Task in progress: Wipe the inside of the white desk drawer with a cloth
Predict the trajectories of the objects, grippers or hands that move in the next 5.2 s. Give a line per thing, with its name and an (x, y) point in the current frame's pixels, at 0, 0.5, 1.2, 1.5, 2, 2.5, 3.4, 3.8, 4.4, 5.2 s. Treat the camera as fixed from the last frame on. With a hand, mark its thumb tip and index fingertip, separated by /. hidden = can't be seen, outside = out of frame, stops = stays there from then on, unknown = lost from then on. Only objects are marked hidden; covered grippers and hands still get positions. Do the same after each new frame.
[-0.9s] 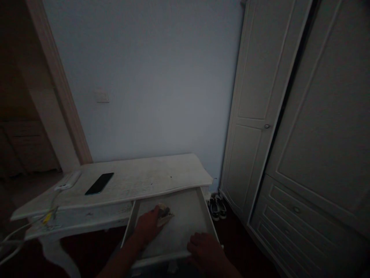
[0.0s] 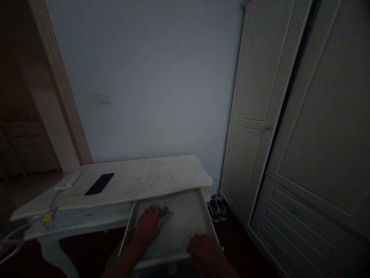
patterned brown and beige cloth: (161, 215) (162, 215) (162, 215) (162, 214) (162, 214) (163, 215) (162, 214) (163, 214) (163, 228) (167, 223)
left hand: (157, 223)/(159, 209) (155, 224)/(160, 208) (156, 223)/(160, 209) (157, 223)/(160, 209) (157, 223)/(159, 210) (156, 224)/(159, 210) (158, 223)/(159, 210) (157, 224)/(159, 210) (151, 230)/(164, 216) (163, 228)/(167, 212)
right hand: (187, 266)/(191, 254) (186, 266)/(191, 254) (186, 266)/(191, 253) (187, 266)/(192, 253) (188, 267)/(191, 254) (187, 267)/(191, 254) (187, 265)/(192, 254) (187, 265)/(191, 254) (186, 264)/(193, 251) (168, 240)/(165, 206)

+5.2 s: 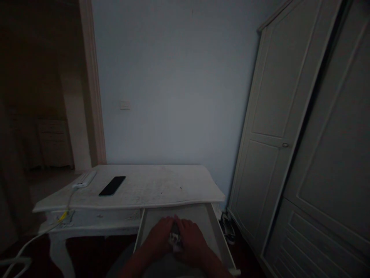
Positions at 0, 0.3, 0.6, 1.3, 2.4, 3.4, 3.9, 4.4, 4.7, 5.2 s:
patterned brown and beige cloth: (175, 238) (174, 237) (174, 240) (171, 242) (151, 238) hidden (178, 262) (172, 244) (170, 237) (165, 224)
left hand: (171, 243)/(176, 225) (167, 243)/(171, 232) (164, 252)/(171, 232) (161, 243)/(169, 234) outside/(166, 271) (160, 273)/(165, 259) outside/(163, 263) outside/(162, 264) outside/(161, 262) outside/(161, 267)
right hand: (176, 258)/(174, 218) (178, 256)/(173, 233) (177, 253)/(172, 234) (174, 262)/(173, 240) (153, 251)/(152, 236) unknown

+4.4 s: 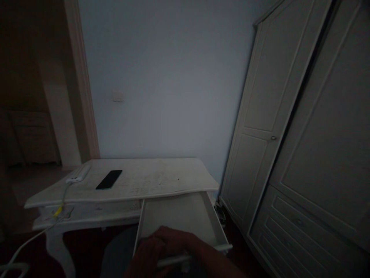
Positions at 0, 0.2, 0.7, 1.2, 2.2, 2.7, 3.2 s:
patterned brown and beige cloth: (171, 230) (168, 224) (164, 214) (184, 209) (176, 244) (189, 239) (153, 219)
left hand: (168, 265)/(163, 247) (168, 266)/(162, 245) (166, 266)/(162, 251) (165, 264)/(165, 255) (162, 261)/(145, 238) (158, 269)/(152, 258) (160, 269)/(161, 254)

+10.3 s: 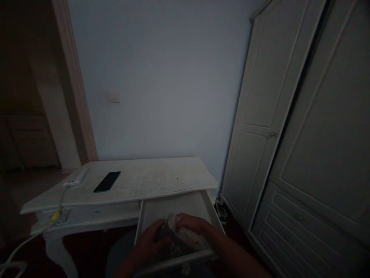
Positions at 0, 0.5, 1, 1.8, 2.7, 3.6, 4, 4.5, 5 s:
patterned brown and beige cloth: (176, 234) (174, 229) (168, 219) (168, 217) (174, 228) (180, 212) (151, 228) (188, 236) (168, 206)
left hand: (168, 238)/(168, 222) (160, 216)/(157, 211) (155, 208)/(153, 207) (158, 212)/(159, 211) unknown

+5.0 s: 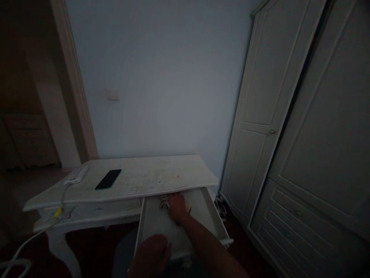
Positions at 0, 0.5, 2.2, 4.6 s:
patterned brown and beige cloth: (169, 204) (149, 232) hidden (186, 236)
right hand: (170, 207)/(169, 195) (155, 235)/(152, 234) unknown

